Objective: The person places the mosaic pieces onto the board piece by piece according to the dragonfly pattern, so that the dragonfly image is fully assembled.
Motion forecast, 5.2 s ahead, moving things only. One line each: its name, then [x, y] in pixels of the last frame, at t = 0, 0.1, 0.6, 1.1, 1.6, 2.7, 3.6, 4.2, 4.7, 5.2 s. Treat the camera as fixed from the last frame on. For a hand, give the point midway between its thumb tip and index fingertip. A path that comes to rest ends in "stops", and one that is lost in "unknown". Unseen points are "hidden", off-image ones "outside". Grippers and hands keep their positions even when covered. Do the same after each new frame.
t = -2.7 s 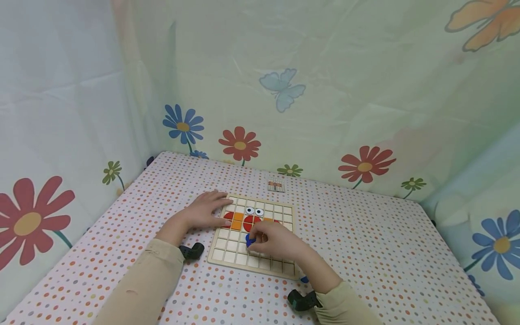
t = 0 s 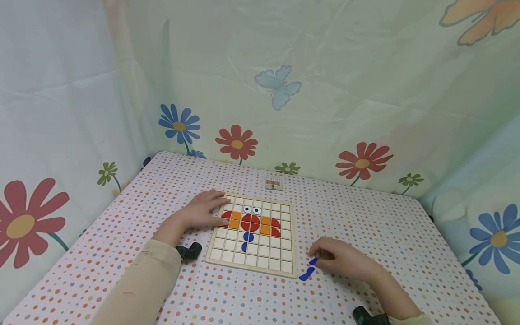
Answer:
blue semicircle mosaic piece: [313, 262] [313, 258] [311, 254] [311, 253] [298, 242] [253, 244] [250, 248] stops
right hand: [323, 259] [323, 255] [318, 255] [319, 254] [307, 244] [261, 247] [264, 248] [265, 245] [296, 246] [320, 262]

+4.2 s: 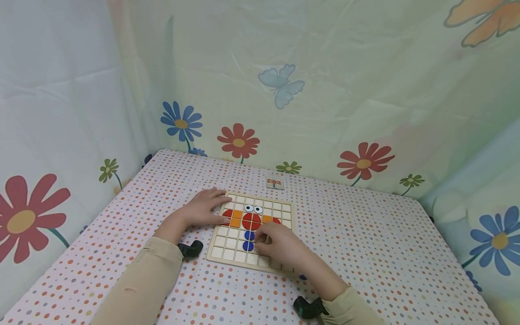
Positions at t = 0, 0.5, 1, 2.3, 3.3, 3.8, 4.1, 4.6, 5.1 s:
blue semicircle mosaic piece: [311, 269] [311, 269] [311, 269] [308, 265] [295, 248] [273, 241] [259, 241] [245, 249] [244, 254]
right hand: [266, 244] [297, 246] [321, 262] [320, 266] [307, 249] [286, 244] [272, 243] [256, 250] [255, 256]

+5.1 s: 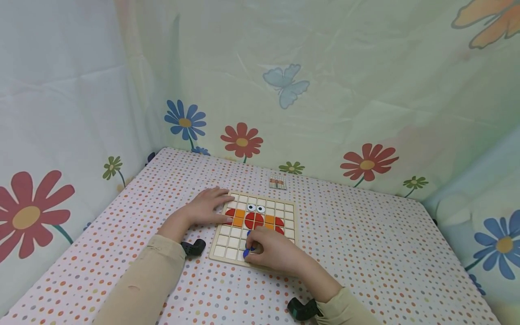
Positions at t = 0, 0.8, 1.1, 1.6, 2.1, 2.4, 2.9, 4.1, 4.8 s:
blue semicircle mosaic piece: [307, 277] [307, 277] [307, 277] [307, 277] [307, 273] [307, 268] [308, 262] [269, 246] [254, 253]
right hand: [258, 255] [266, 249] [291, 249] [319, 268] [318, 264] [317, 267] [317, 262] [280, 249] [264, 255]

